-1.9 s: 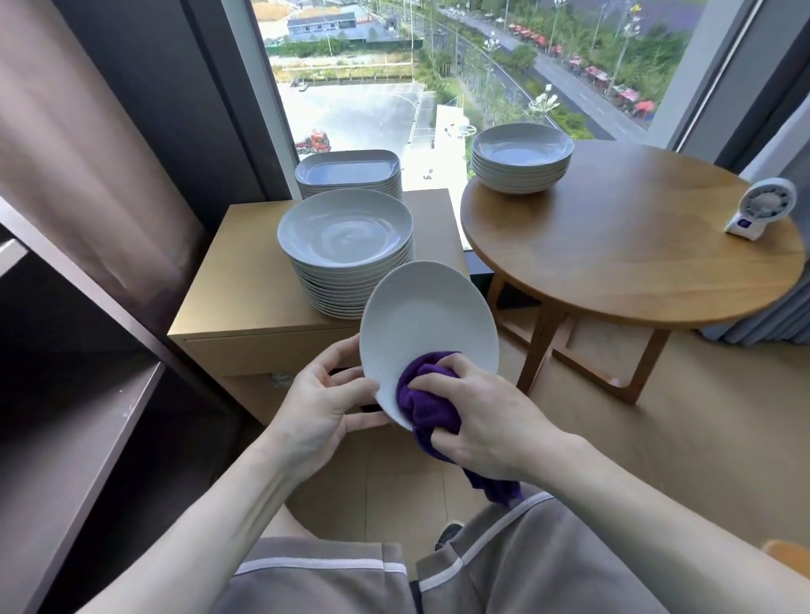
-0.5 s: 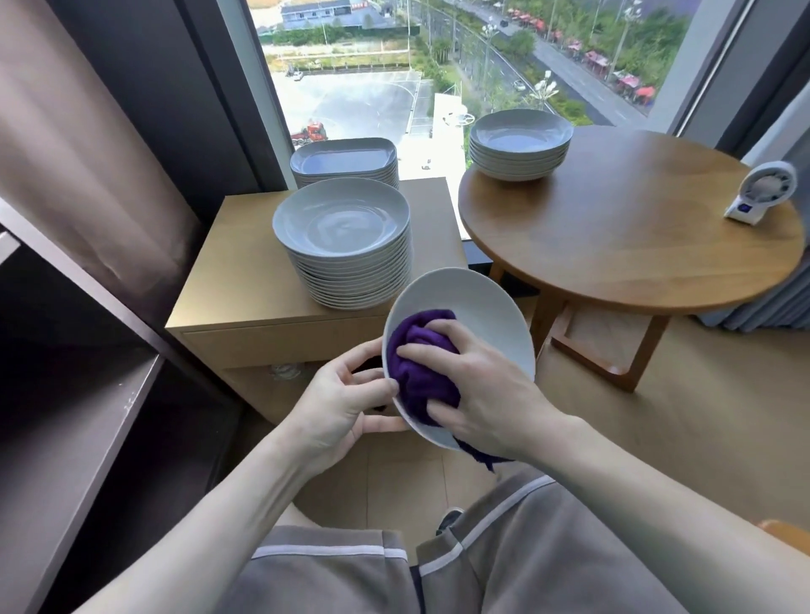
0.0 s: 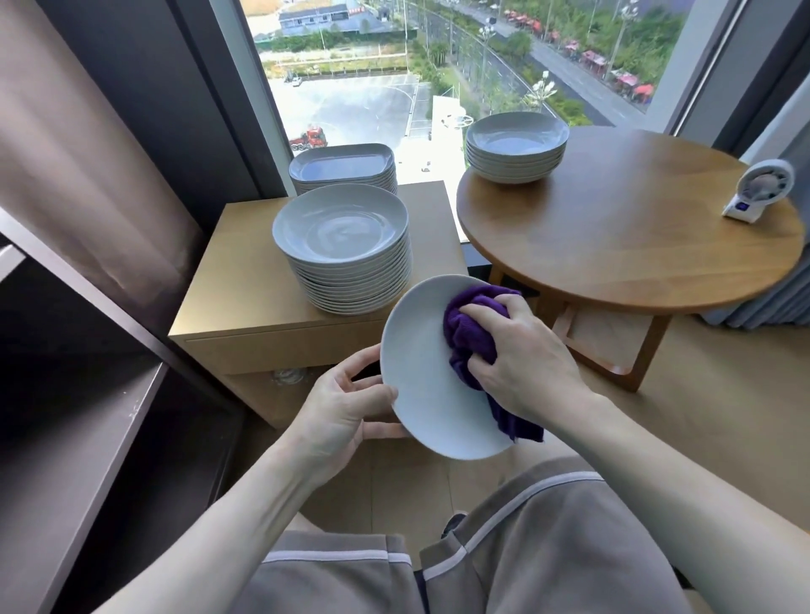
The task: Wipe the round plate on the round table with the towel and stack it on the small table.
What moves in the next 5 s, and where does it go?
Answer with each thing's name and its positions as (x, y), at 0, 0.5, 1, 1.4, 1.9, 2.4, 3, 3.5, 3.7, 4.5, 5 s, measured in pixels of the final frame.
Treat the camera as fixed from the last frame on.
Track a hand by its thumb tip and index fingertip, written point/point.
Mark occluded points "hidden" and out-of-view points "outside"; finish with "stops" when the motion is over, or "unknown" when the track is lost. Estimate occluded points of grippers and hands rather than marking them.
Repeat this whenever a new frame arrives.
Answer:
purple towel: (473, 339) (424, 395) (455, 330) (458, 367) (442, 354) (453, 350) (476, 270) (473, 268) (473, 276) (496, 270) (589, 233)
round white plate: (456, 367) (430, 339) (466, 373) (423, 339) (449, 360) (411, 331) (353, 219) (337, 209) (339, 210) (341, 217) (341, 217)
left hand: (406, 392)/(400, 346) (380, 373)/(376, 329) (405, 392)/(408, 347) (373, 368)/(369, 320) (393, 388)/(397, 341) (363, 366)/(358, 321) (321, 257)/(311, 236) (311, 233)/(303, 223) (303, 234)/(300, 226) (316, 208)/(318, 210) (491, 181)/(487, 190)
right hand: (466, 351)/(463, 308) (414, 420)/(401, 369) (451, 354)/(445, 301) (451, 378)/(448, 334) (437, 378)/(431, 324) (449, 369)/(438, 321) (470, 283)/(469, 228) (470, 276)/(465, 230) (469, 283)/(464, 237) (490, 273)/(490, 230) (588, 226)/(596, 191)

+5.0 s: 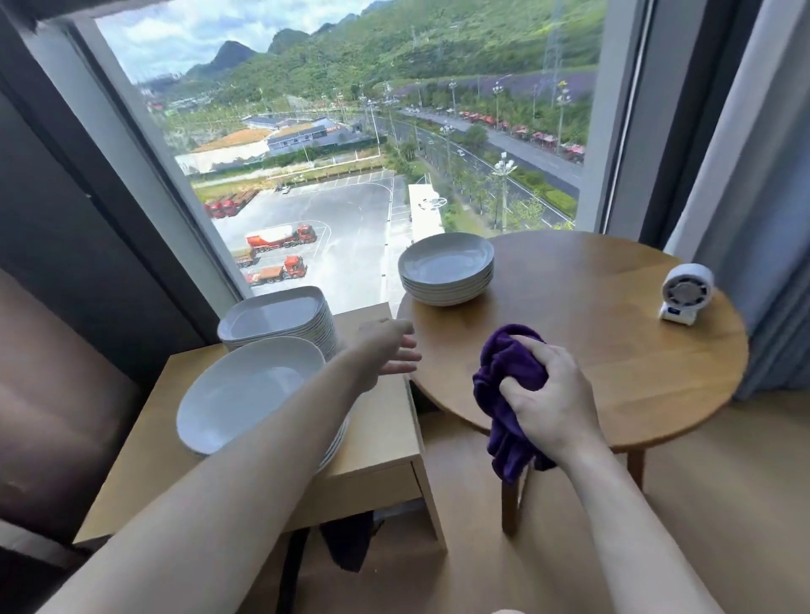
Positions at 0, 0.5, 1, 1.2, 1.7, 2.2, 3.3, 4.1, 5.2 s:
purple towel: (509, 386) (536, 386) (534, 386) (529, 392) (532, 411) (467, 501) outside (370, 598) (367, 589)
round white plate: (445, 258) (445, 258) (448, 255) (451, 258) (439, 302) (349, 453) (355, 585) (322, 562) (318, 563)
left hand: (410, 329)/(411, 334) (449, 281)/(441, 288) (447, 270)/(438, 273) (439, 267)/(434, 272) (413, 324)/(407, 319) (302, 526)/(299, 495) outside/(293, 573) (247, 608)/(258, 556) (237, 599)/(255, 552)
right hand: (506, 380)/(508, 339) (536, 373)/(541, 335) (533, 377)/(533, 338) (528, 382)/(527, 342) (530, 398)/(532, 359) (467, 496)/(450, 445) outside/(284, 609) outside/(355, 553) (361, 604)/(352, 542)

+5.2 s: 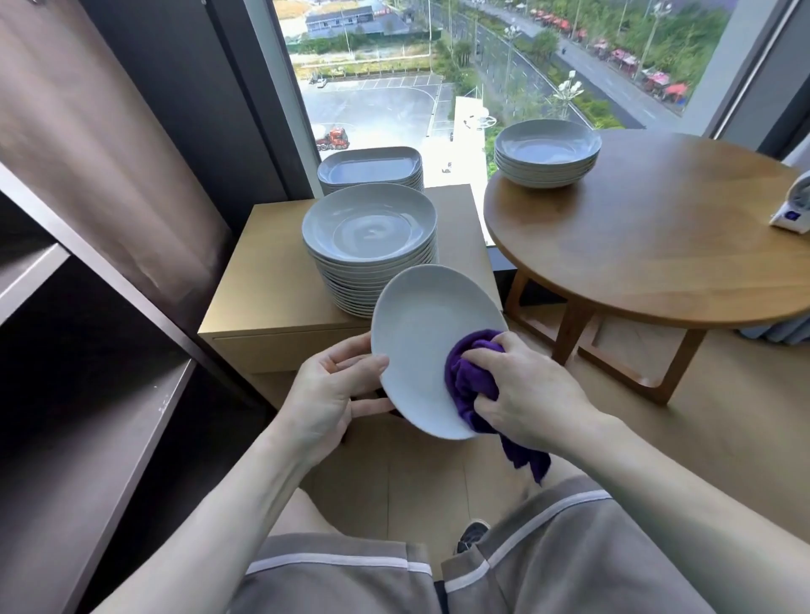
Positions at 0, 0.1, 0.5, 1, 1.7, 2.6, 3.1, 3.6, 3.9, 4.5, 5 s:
purple towel: (473, 382) (456, 395) (442, 365) (479, 380) (465, 336) (435, 395) (484, 344) (437, 388) (465, 347) (538, 302) (522, 283)
round white plate: (440, 352) (434, 347) (471, 374) (434, 342) (484, 386) (447, 353) (462, 372) (454, 366) (478, 389) (440, 317) (394, 223)
left hand: (387, 356)/(390, 334) (380, 354)/(384, 331) (414, 378)/(419, 350) (377, 367)/(380, 331) (424, 382)/(429, 355) (399, 371)/(399, 336) (405, 380)/(409, 346) (404, 376)/(405, 345) (426, 391)/(427, 361) (387, 333)/(391, 311) (351, 246)/(351, 242)
right hand: (470, 390)/(461, 350) (449, 414)/(436, 370) (440, 402)/(420, 349) (469, 394)/(465, 359) (463, 367)/(451, 317) (433, 424)/(414, 375) (478, 365)/(474, 320) (430, 422)/(417, 372) (457, 376)/(452, 327) (535, 300)/(532, 258) (519, 274)/(521, 236)

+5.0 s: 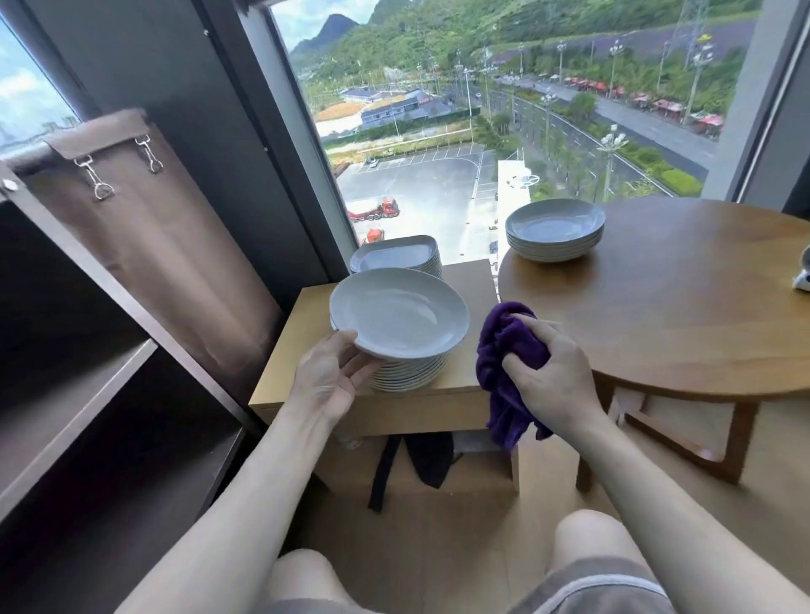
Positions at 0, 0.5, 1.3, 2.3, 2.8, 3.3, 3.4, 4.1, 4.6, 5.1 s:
purple towel: (509, 363) (500, 357) (504, 360) (619, 335) (624, 334) (614, 336) (612, 336) (568, 339) (466, 462) (434, 441)
round white plate: (399, 313) (378, 296) (382, 303) stops
round white plate: (556, 220) (556, 220) (556, 220) (556, 220) (552, 219) (553, 218) (552, 216) (510, 320) (447, 426) (469, 452)
left hand: (361, 335)/(363, 330) (350, 315)/(346, 312) (355, 333)/(346, 337) (555, 230)/(537, 241) (538, 244)/(528, 241) (547, 230)/(535, 226) (547, 224)/(533, 220) (478, 340)/(454, 306) (402, 448)/(390, 404) (418, 467)/(421, 420)
right hand: (504, 356)/(505, 321) (497, 353)/(494, 319) (499, 352)/(498, 320) (622, 321)/(629, 291) (621, 324)/(628, 292) (612, 326)/(616, 296) (610, 326)/(614, 296) (567, 339)/(576, 297) (455, 475)/(450, 419) (433, 484)/(419, 436)

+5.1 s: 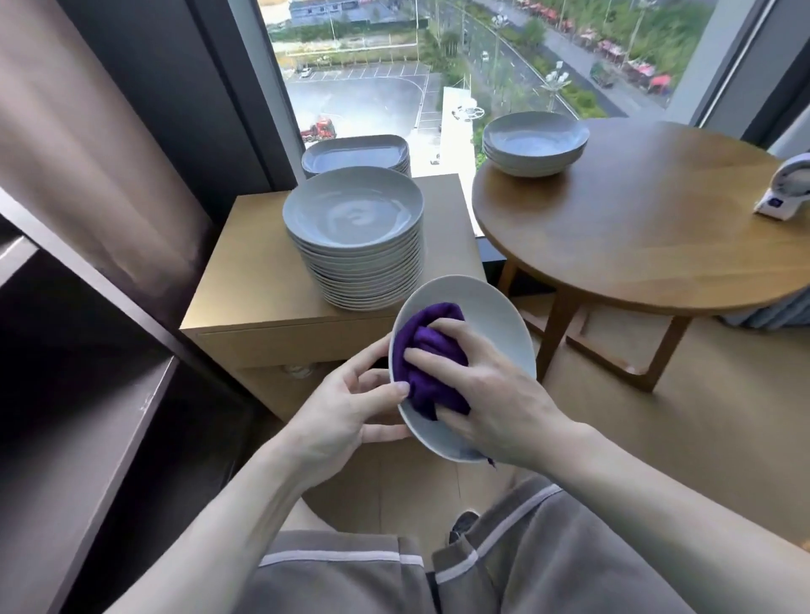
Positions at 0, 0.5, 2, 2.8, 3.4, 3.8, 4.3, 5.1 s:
purple towel: (428, 357) (473, 360) (447, 384) (471, 357) (413, 384) (435, 339) (445, 378) (475, 330)
round white plate: (462, 368) (445, 373) (420, 360) (441, 372) (437, 362) (467, 381) (416, 341) (461, 368)
left hand: (411, 386)/(410, 336) (395, 385)/(390, 330) (370, 358)/(371, 318) (391, 375)/(389, 326) (383, 358)/(389, 322) (403, 373)/(412, 336) (364, 346)/(361, 309) (406, 375)/(402, 331)
right hand: (428, 403)/(410, 353) (464, 370)/(461, 327) (443, 404)/(423, 365) (460, 373)/(456, 333) (414, 419)/(387, 366) (429, 381)/(421, 331) (438, 399)/(421, 356) (462, 346)/(466, 302)

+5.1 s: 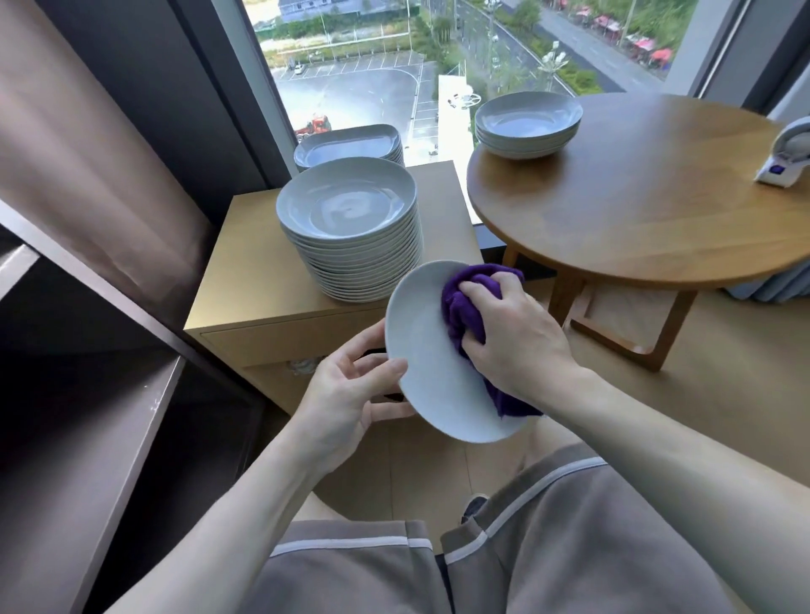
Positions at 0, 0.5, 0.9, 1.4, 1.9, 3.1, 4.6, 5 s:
purple towel: (473, 314) (428, 378) (461, 318) (525, 247) (515, 263) (539, 256) (619, 197) (638, 199)
round white plate: (459, 352) (425, 332) (453, 339) (371, 215) (342, 169) (346, 187) stops
round white plate: (529, 114) (529, 114) (529, 114) (529, 114) (529, 114) (529, 114) (531, 106) (550, 110)
left hand: (404, 362)/(399, 319) (381, 351)/(371, 308) (410, 359)/(395, 317) (326, 236)/(301, 219) (309, 184)/(292, 177) (420, 224)/(413, 205) (528, 124)/(514, 123) (536, 127)/(521, 123)
right hand: (461, 331)/(463, 287) (415, 393)/(404, 348) (452, 335)/(445, 282) (513, 250)/(521, 198) (504, 262)/(506, 218) (532, 246)/(534, 205) (613, 188)/(620, 155) (630, 189)/(641, 147)

